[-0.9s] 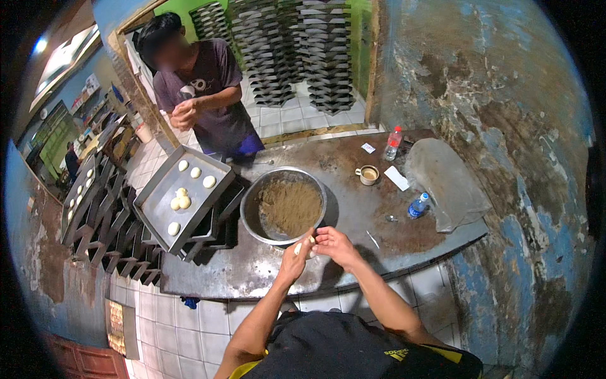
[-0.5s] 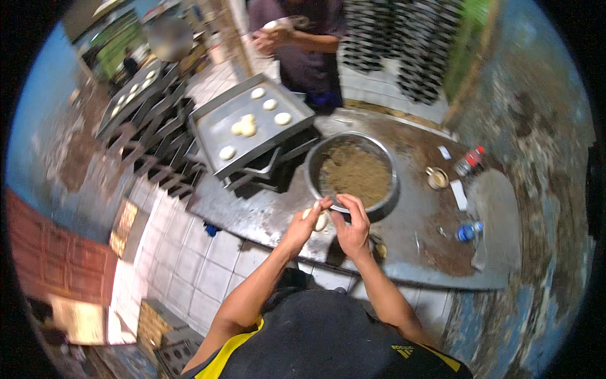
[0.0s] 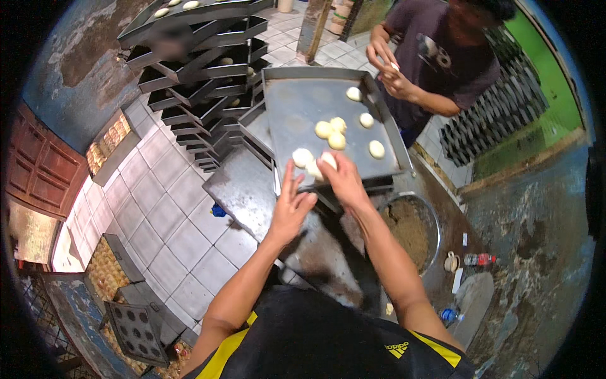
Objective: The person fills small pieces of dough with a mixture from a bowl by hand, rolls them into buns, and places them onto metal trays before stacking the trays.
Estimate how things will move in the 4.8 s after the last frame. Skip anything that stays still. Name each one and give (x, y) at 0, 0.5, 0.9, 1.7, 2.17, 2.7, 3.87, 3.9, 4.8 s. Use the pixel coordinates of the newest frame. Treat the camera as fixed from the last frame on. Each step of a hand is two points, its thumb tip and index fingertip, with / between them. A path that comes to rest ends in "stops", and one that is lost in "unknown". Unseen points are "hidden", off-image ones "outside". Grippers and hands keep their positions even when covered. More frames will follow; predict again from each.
pale dough bun: (328, 162) (309, 136) (298, 120) stops
pale dough bun: (337, 141) (337, 141) (338, 148) (388, 310) (369, 294) (367, 244) (403, 291) (403, 291) (353, 274)
left hand: (311, 193)/(298, 165) (235, 177)/(234, 165) (294, 179)/(298, 172) (394, 290)/(389, 300) (358, 296)/(361, 285) (372, 259)/(371, 240) (403, 296)/(406, 279) (403, 296)/(405, 280) (346, 248)/(358, 240)
right hand: (321, 163)/(322, 157) (290, 122)/(294, 114) (340, 150)/(348, 151) (383, 308)/(384, 301) (373, 302)/(375, 299) (403, 227)/(405, 222) (410, 294)/(415, 282) (409, 295)/(415, 283) (356, 276)/(374, 259)

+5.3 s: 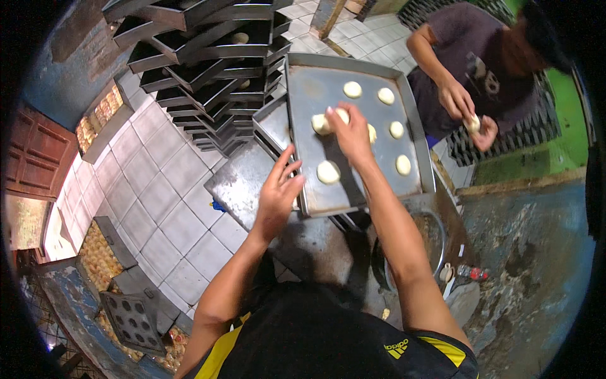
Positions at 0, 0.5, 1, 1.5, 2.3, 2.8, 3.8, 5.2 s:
pale dough bun: (339, 117) (311, 90) stops
pale dough bun: (370, 134) (370, 134) (370, 134) (362, 140) (379, 316) (382, 257) (404, 298) (365, 164)
left hand: (298, 178)/(284, 149) (235, 179)/(234, 164) (314, 173)/(320, 157) (322, 185)/(323, 169) (362, 298)/(362, 286) (381, 270)/(385, 245) (400, 301)/(404, 285) (290, 189)/(289, 166)
right hand: (325, 113)/(329, 111) (317, 78)/(322, 72) (352, 240)/(350, 237) (366, 144)/(371, 143) (378, 314)/(380, 307) (408, 234)/(411, 231) (401, 303)/(418, 294) (361, 170)/(368, 154)

